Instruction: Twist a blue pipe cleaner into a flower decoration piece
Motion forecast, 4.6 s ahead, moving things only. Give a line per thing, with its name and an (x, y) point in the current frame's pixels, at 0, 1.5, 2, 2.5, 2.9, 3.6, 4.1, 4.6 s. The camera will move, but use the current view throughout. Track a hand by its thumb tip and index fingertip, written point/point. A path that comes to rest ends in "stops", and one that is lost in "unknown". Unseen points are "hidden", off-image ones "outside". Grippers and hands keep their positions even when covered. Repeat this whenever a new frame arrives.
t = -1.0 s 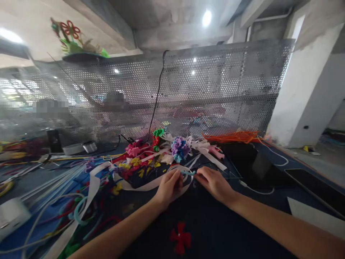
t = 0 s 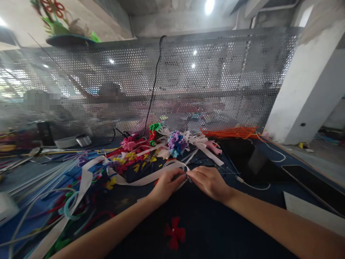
light blue pipe cleaner: (186, 173) (188, 176) (187, 176) (187, 180) (189, 179) (193, 184) (193, 181) (192, 181)
black tablet: (251, 161) (251, 161) (251, 161) (251, 161) (246, 162) (246, 154) (250, 151) (263, 152)
left hand: (188, 176)/(188, 180) (189, 178)/(190, 179) (187, 175)/(186, 180) (187, 179)/(186, 184) (188, 177)/(186, 183) (194, 182)/(191, 187) stops
right hand: (192, 177)/(186, 174) (191, 178)/(191, 180) (190, 178)/(191, 181) (191, 180)/(191, 180) (230, 145)/(233, 140) (240, 165)/(240, 154) (241, 157)/(241, 148) (239, 154)/(237, 146)

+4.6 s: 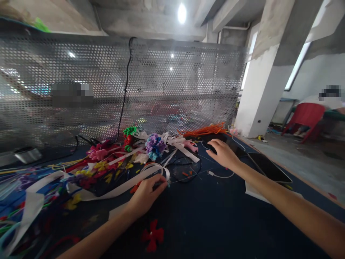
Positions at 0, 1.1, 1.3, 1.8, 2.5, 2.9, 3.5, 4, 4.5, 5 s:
left hand: (168, 182)/(167, 187) (166, 187)/(167, 190) (166, 188)/(167, 191) (166, 189)/(165, 191) (166, 191)/(166, 195) (166, 184)/(166, 184) (165, 185)/(163, 189) (164, 184)/(163, 188) (165, 186)/(164, 190) (166, 189)/(166, 193)
right hand: (209, 151)/(208, 145) (174, 188)/(166, 185) (172, 188)/(168, 187) (171, 191)/(170, 191) (168, 190)/(171, 192) (172, 183)/(171, 182) (171, 189)/(169, 189) (171, 187)/(169, 188) (177, 191)/(171, 192) (170, 193)/(173, 194)

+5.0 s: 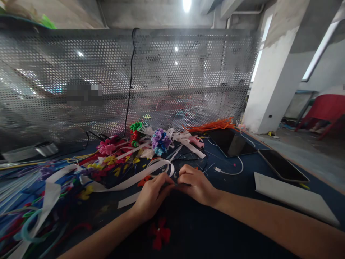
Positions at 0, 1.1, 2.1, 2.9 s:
flat white box: (293, 197) (293, 197) (293, 197) (260, 169)
left hand: (172, 184)/(171, 188) (172, 187)/(173, 190) (176, 185)/(181, 184) (219, 167)/(227, 167)
right hand: (176, 188)/(179, 189) (173, 195)/(183, 193) (254, 197)/(243, 166) (249, 184)/(246, 158)

